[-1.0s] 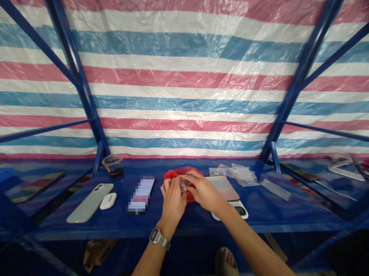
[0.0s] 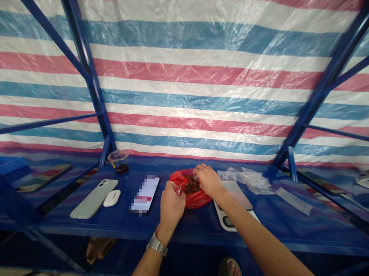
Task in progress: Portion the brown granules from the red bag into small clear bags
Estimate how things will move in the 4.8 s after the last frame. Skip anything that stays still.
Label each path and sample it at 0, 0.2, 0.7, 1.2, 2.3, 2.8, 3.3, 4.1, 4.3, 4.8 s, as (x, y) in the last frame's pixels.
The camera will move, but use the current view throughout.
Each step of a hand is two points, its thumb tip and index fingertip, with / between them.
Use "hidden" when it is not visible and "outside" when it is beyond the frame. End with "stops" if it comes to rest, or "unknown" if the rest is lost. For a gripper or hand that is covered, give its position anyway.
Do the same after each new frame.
small clear zip bag: (178, 189) (174, 189) (170, 188) (175, 188) (182, 199) (180, 194) (178, 193) (181, 193) (180, 194) (174, 190)
small clear scoop cup: (195, 178) (196, 180) (189, 185) (191, 180) (197, 184) (193, 187) (192, 187) (183, 187) (192, 179) (192, 180)
left hand: (180, 193)/(177, 188) (177, 192)/(176, 187) (176, 187)/(174, 185) (180, 185)/(179, 184) (183, 198)/(180, 195) (182, 202)/(182, 194) (183, 195)/(183, 192) (186, 192)/(186, 187) (183, 192)/(181, 191) (177, 194)/(176, 190)
right hand: (201, 180)/(193, 177) (200, 181)/(192, 177) (192, 186)/(185, 187) (193, 184)/(188, 178) (202, 189)/(196, 190) (199, 190)/(191, 189) (195, 191)/(188, 187) (189, 188)/(179, 186) (197, 183)/(187, 180) (198, 183)/(194, 181)

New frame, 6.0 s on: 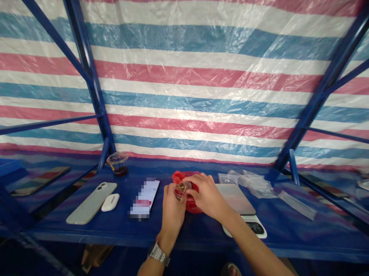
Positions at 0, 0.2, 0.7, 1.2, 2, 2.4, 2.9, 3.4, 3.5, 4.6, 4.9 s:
small clear zip bag: (179, 193) (180, 195) (178, 192) (185, 192) (186, 189) (184, 188) (183, 190) (183, 190) (182, 189) (207, 193) (197, 192)
small clear scoop cup: (185, 186) (181, 190) (183, 185) (190, 188) (203, 186) (199, 186) (195, 188) stops
left hand: (183, 191)/(182, 189) (183, 192)/(183, 188) (182, 190)/(179, 184) (183, 194)/(185, 185) (186, 194)/(190, 184) (185, 194)/(189, 180) (182, 194)/(188, 179) (183, 193)/(188, 178) (184, 191)/(187, 176) (207, 182)/(209, 182) (191, 185)/(193, 189)
right hand: (190, 189)/(182, 185) (186, 190)/(177, 187) (188, 186)/(178, 184) (194, 190)/(185, 186) (209, 190)/(203, 186) (206, 188)/(199, 185) (203, 188)/(193, 178) (214, 196)/(203, 188) (215, 197)/(204, 190) (216, 184)/(212, 185) (198, 178)/(195, 176)

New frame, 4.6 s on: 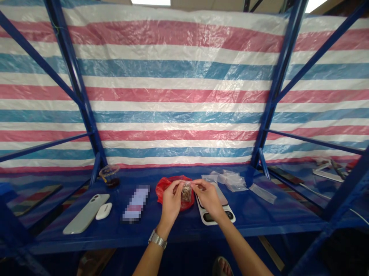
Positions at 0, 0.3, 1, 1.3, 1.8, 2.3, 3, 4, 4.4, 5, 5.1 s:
small clear zip bag: (186, 192) (181, 193) (180, 197) (179, 193) (200, 190) (210, 194) (210, 194) (203, 188) (182, 193) (175, 196) (176, 197)
left hand: (183, 182)/(186, 183) (173, 187)/(177, 191) (175, 189)/(182, 190) (176, 188)/(179, 185) (185, 188)/(185, 181) (182, 192)/(185, 188) (176, 196)/(182, 193) (193, 198)/(194, 193) (179, 191)/(184, 196) (173, 190)/(179, 198) (173, 190)/(179, 198)
right hand: (191, 184)/(189, 185) (180, 181)/(178, 179) (176, 185)/(173, 187) (179, 183)/(179, 183) (204, 182)/(203, 176) (223, 182)/(220, 180) (223, 184)/(219, 184) (209, 179)/(207, 181) (181, 180)/(179, 177) (175, 183)/(172, 181) (174, 183)/(171, 182)

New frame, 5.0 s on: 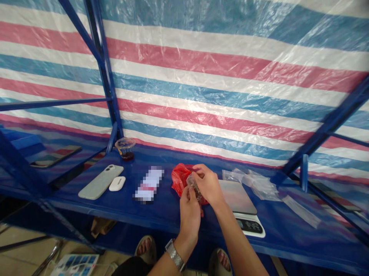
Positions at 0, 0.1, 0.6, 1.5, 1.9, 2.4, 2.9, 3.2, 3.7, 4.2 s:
small clear zip bag: (194, 188) (195, 188) (196, 187) (234, 195) stops
left hand: (194, 181)/(199, 190) (194, 181)/(198, 191) (191, 183)/(195, 182) (195, 189)/(193, 176) (194, 191)/(195, 181) stops
right hand: (195, 172)/(192, 169) (194, 173)/(191, 170) (199, 172)/(197, 170) (244, 183)/(240, 181) (261, 180)/(255, 178) (255, 180)/(249, 178) (256, 181)/(250, 179) (255, 182)/(249, 180) (250, 182)/(245, 181) (245, 183)/(242, 181)

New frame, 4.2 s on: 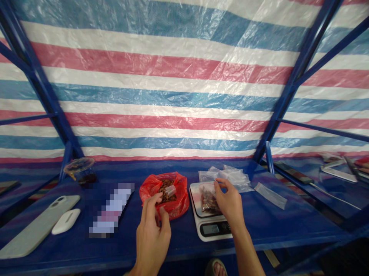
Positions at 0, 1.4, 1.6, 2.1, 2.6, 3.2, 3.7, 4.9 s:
small clear zip bag: (209, 199) (171, 206) (168, 205) (165, 210) (165, 209) (167, 213) (166, 214) (183, 178)
left hand: (161, 208)/(161, 195) (166, 197)/(168, 196) (163, 197)/(165, 195) (159, 198)/(162, 199) (159, 198)/(162, 198) (168, 202)/(169, 203) (165, 203)/(168, 206) (153, 203)/(162, 200)
right hand: (217, 182)/(216, 181) (177, 191)/(181, 183) (174, 193)/(179, 180) (169, 197)/(177, 179) (169, 196)/(179, 179) (170, 199)/(176, 183) (170, 200)/(174, 185) (205, 175)/(198, 171)

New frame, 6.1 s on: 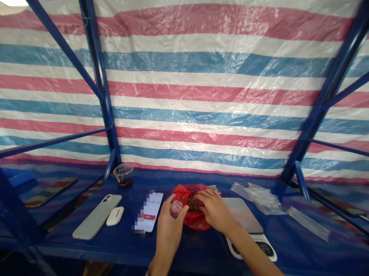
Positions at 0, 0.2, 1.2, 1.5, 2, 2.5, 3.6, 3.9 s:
small clear scoop cup: (199, 202) (200, 204) (197, 202) (196, 200) (193, 207) (190, 208) (197, 199) (195, 201)
small clear zip bag: (176, 208) (185, 205) (180, 206) (178, 206) (187, 210) (186, 211) (174, 201) (176, 200)
left hand: (184, 205)/(175, 195) (185, 206)/(182, 198) unknown
right hand: (202, 207)/(193, 202) (205, 208)/(196, 206) (194, 205)/(189, 200) (199, 203)/(195, 197) (196, 212)/(187, 206) (202, 215)/(183, 205) (204, 206)/(193, 196) (201, 207)/(191, 200)

